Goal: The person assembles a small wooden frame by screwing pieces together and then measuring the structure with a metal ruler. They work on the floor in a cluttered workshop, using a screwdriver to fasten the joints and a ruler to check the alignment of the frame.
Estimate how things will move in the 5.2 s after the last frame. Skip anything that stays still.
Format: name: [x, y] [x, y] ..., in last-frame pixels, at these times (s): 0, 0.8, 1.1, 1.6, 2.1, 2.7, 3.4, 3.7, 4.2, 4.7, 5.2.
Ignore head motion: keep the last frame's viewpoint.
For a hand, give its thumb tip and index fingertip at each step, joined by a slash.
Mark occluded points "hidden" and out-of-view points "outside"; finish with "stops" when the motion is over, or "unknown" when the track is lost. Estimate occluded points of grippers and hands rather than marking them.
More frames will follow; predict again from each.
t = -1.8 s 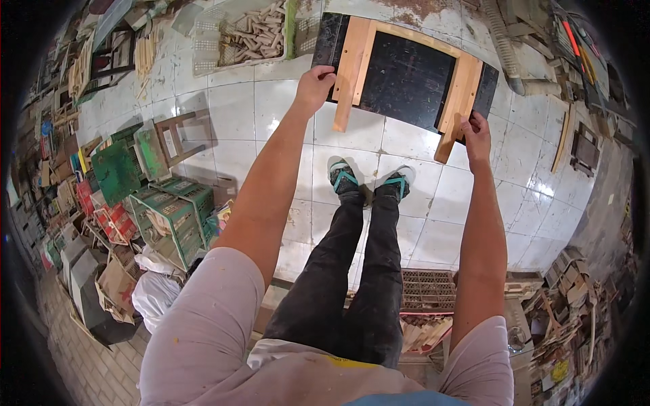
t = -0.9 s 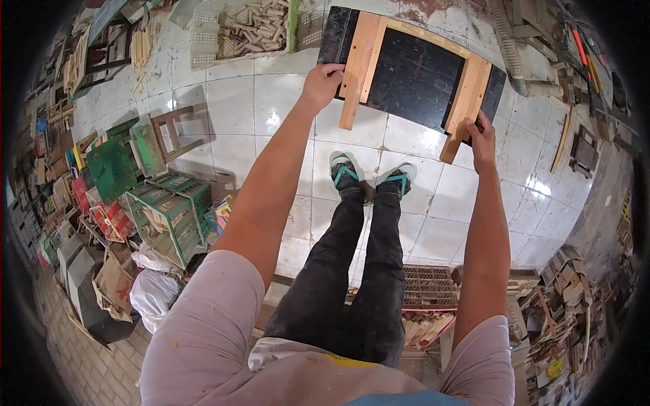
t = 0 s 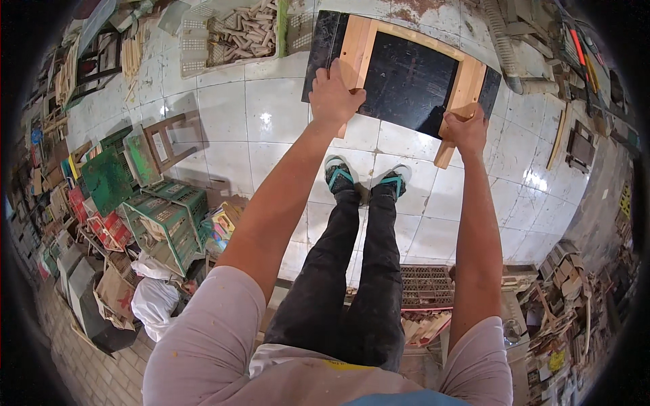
long metal ruler: [596, 61] [596, 61] [596, 61] [596, 61] [596, 61] [572, 41] [583, 36] [587, 55] [591, 72] stops
left hand: [362, 94]/[333, 61] [361, 88]/[331, 54] [360, 65]/[356, 31] [355, 70]/[357, 37] [339, 75]/[352, 45] [355, 76]/[344, 43] [556, 83]/[568, 61] [556, 78]/[567, 58] [549, 68]/[557, 46] [544, 55]/[549, 34] [552, 45]/[545, 12]
right hand: [445, 115]/[477, 105] [445, 110]/[475, 102] [450, 90]/[470, 68] [449, 95]/[457, 71] [449, 93]/[454, 74] [589, 106]/[591, 95] [596, 110]/[600, 101] [592, 117]/[594, 104] [565, 144]/[569, 138] [509, 236]/[504, 234] [537, 165]/[542, 166]

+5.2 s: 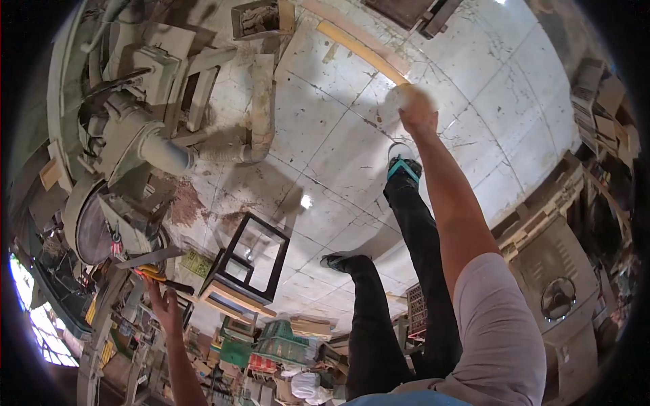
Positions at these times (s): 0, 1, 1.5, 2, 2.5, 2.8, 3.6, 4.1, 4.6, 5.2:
pale flat wooden slat: [361, 36] [359, 44] [352, 207] [281, 354] [246, 341] [236, 317] [234, 308] stops
left hand: [170, 291]/[149, 277] [171, 298]/[149, 283] [181, 280]/[154, 279] [273, 338]/[273, 331] [250, 334]/[251, 330] [236, 315]/[236, 312] [234, 303]/[236, 298] stops
right hand: [401, 109]/[414, 93] [394, 74]/[402, 71] [422, 217]/[420, 205] [340, 324]/[341, 309] [272, 308]/[274, 297] [270, 286]/[270, 278] [263, 281]/[262, 273] [267, 277]/[267, 269] [264, 281]/[262, 276] [265, 279]/[266, 271]

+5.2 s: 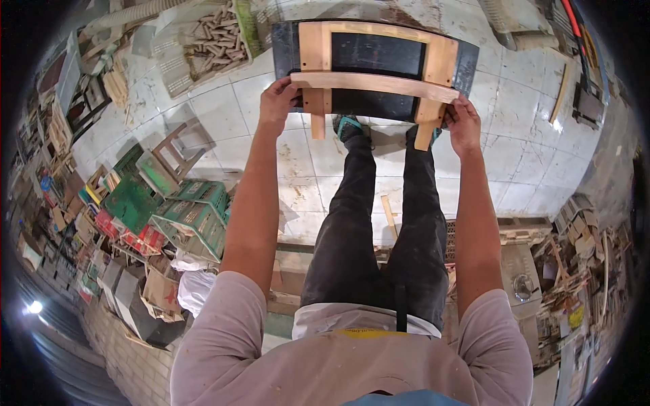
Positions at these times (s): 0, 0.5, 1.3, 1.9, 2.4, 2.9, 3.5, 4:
pale flat wooden slat: [376, 82] [376, 82] [377, 82] [378, 82] [376, 84] [382, 49] stops
left hand: [294, 85]/[294, 79] [297, 84]/[299, 77] [289, 85]/[290, 78] [286, 85]/[289, 79] [291, 85]/[292, 79] [291, 51]/[291, 46] stops
right hand: [457, 101]/[453, 94] [460, 101]/[457, 95] [455, 103]/[451, 95] [453, 101]/[449, 95] [455, 101]/[450, 95] [461, 72]/[460, 68] stops

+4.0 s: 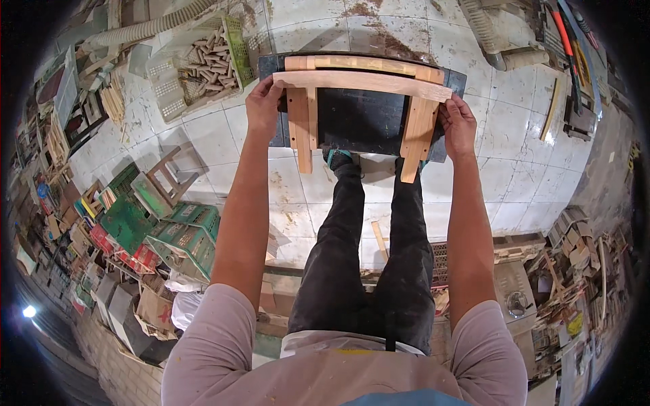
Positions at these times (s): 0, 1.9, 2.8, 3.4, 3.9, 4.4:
long metal ruler: [585, 56] [585, 56] [589, 90] [497, 102] [495, 124] [492, 121]
pale flat wooden slat: [365, 80] [372, 81] [372, 81] [372, 81] [378, 78] [377, 76]
left hand: [280, 82]/[278, 77] [329, 232]/[317, 215] [444, 266]/[438, 262] [388, 118]/[377, 87] [387, 107]/[379, 84] [386, 104]/[380, 83]
right hand: [450, 101]/[446, 94] [537, 131]/[535, 129] [588, 151]/[595, 133] [510, 127]/[514, 111] [501, 132]/[502, 118] [498, 129]/[499, 114]

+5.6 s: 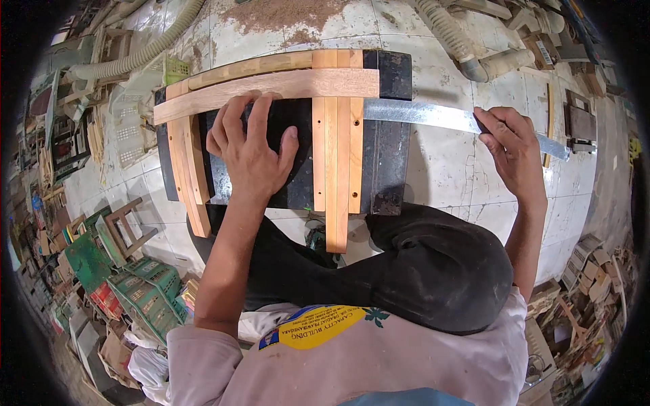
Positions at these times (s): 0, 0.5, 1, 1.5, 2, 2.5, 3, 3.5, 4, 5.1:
long metal ruler: [468, 120] [471, 121] hidden [51, 174] [135, 185] [151, 143] [140, 127] [138, 130] [138, 130] [144, 136]
pale flat wooden slat: [265, 85] [269, 84] [249, 85] [230, 85] [215, 85] [223, 83] [220, 85] stops
left hand: [290, 129]/[272, 97] [292, 129]/[275, 96] [298, 125]/[279, 91] [97, 243]/[71, 188] [139, 193]/[127, 182] [146, 156]/[143, 138] [136, 141]/[136, 124] [133, 142]/[133, 127] [132, 141]/[132, 126] [138, 147]/[133, 139]
right hand: [483, 138]/[478, 110] [486, 138]/[481, 110] [582, 66]/[576, 50] [73, 210]/[86, 197] [264, 91]/[247, 77] [267, 82]/[262, 79] [265, 85]/[256, 82] [263, 86]/[256, 82] stops

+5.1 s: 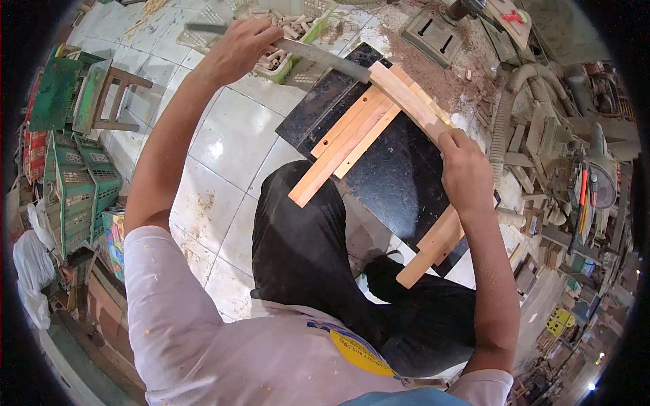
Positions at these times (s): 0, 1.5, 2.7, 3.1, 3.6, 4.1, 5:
long metal ruler: [284, 45] [397, 183] [426, 186] [426, 167] [434, 160] [431, 154] [430, 155]
pale flat wooden slat: [427, 116] [441, 133] [454, 145] [444, 135] [444, 134] [441, 131] [438, 129]
left hand: [271, 46]/[279, 35] [390, 166]/[389, 168] [452, 173]/[447, 146] [438, 166]/[433, 129] [436, 172]/[433, 131] stops
right hand: [450, 150]/[447, 145] [442, 148]/[442, 140] [464, 242]/[475, 226] [468, 230]/[477, 217] [472, 227]/[483, 220] [474, 225]/[483, 219] [475, 227]/[491, 217]

